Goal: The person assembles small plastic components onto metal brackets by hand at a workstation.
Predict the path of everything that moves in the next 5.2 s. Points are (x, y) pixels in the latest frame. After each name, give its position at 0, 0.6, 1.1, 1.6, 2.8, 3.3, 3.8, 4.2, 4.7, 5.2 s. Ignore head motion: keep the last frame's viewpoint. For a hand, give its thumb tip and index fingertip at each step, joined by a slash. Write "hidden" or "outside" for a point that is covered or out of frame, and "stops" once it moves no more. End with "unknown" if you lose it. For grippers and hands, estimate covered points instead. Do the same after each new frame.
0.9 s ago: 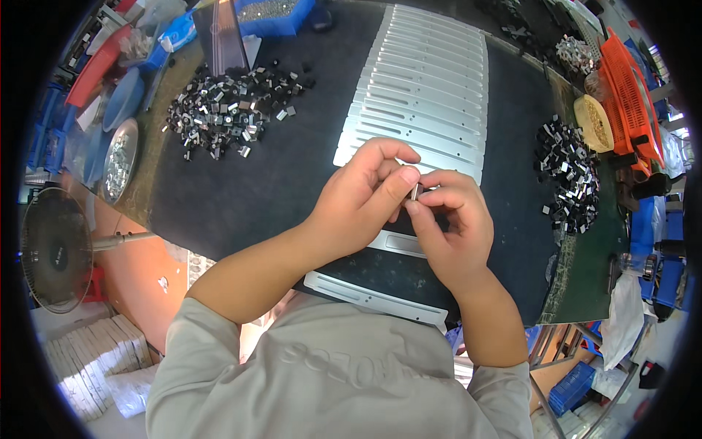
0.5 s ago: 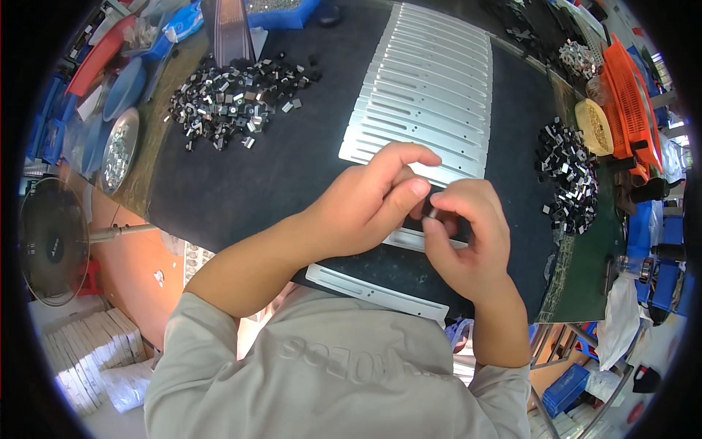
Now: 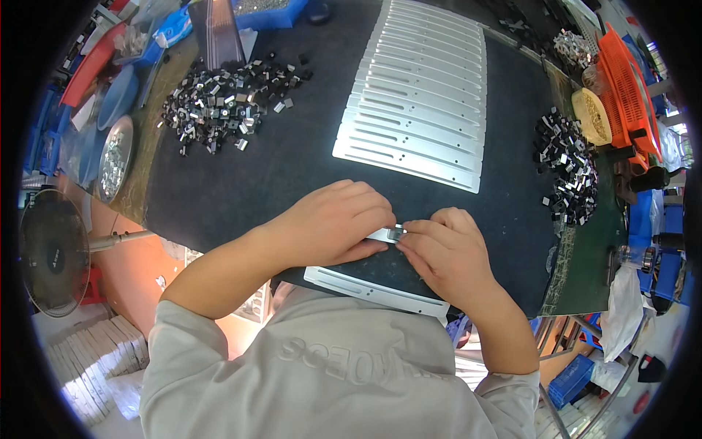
silver slotted metal bracket: (378, 234) (385, 230) (396, 235) (399, 228) (406, 181) stops
silver slotted metal bracket: (376, 294) (376, 294) (376, 294) (376, 294) (376, 294) (379, 311) (378, 252) (363, 251) (376, 252) (384, 252)
small black and silver plastic clip: (396, 233) (398, 233) hidden hidden hidden hidden (508, 208) (421, 261) (416, 260) hidden
left hand: (378, 250)/(386, 227) (371, 249)/(385, 239) (365, 244)/(381, 235) (372, 237)/(380, 227) (381, 196)/(394, 176) (354, 326)/(380, 319) (374, 277)/(385, 270) (347, 248)/(349, 241) (390, 276)/(404, 259) (393, 278)/(413, 264)
right hand: (403, 251)/(405, 241) (402, 236)/(407, 228) (509, 196)/(523, 186) (532, 206)/(542, 197) (514, 212)/(517, 205) (513, 211)/(520, 206) (504, 220)/(511, 213) (428, 278)/(427, 268) (424, 279)/(432, 260) (415, 286)/(422, 269)

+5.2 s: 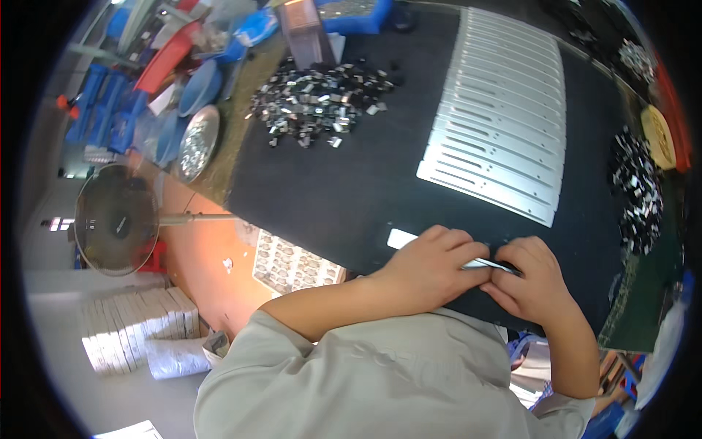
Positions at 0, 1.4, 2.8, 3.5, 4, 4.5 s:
silver slotted metal bracket: (458, 258) (460, 256) (462, 258) (461, 246) (474, 214) (480, 201)
left hand: (464, 284)/(486, 272) (324, 161)/(309, 151) (446, 267)/(455, 260) (438, 253)/(451, 244) (454, 221)/(468, 204) (445, 197)/(458, 186)
right hand: (484, 294)/(493, 278) (561, 218)/(561, 220) (520, 240)/(524, 234) (607, 221)/(606, 221) (612, 216)/(607, 218) (636, 339)/(634, 333)

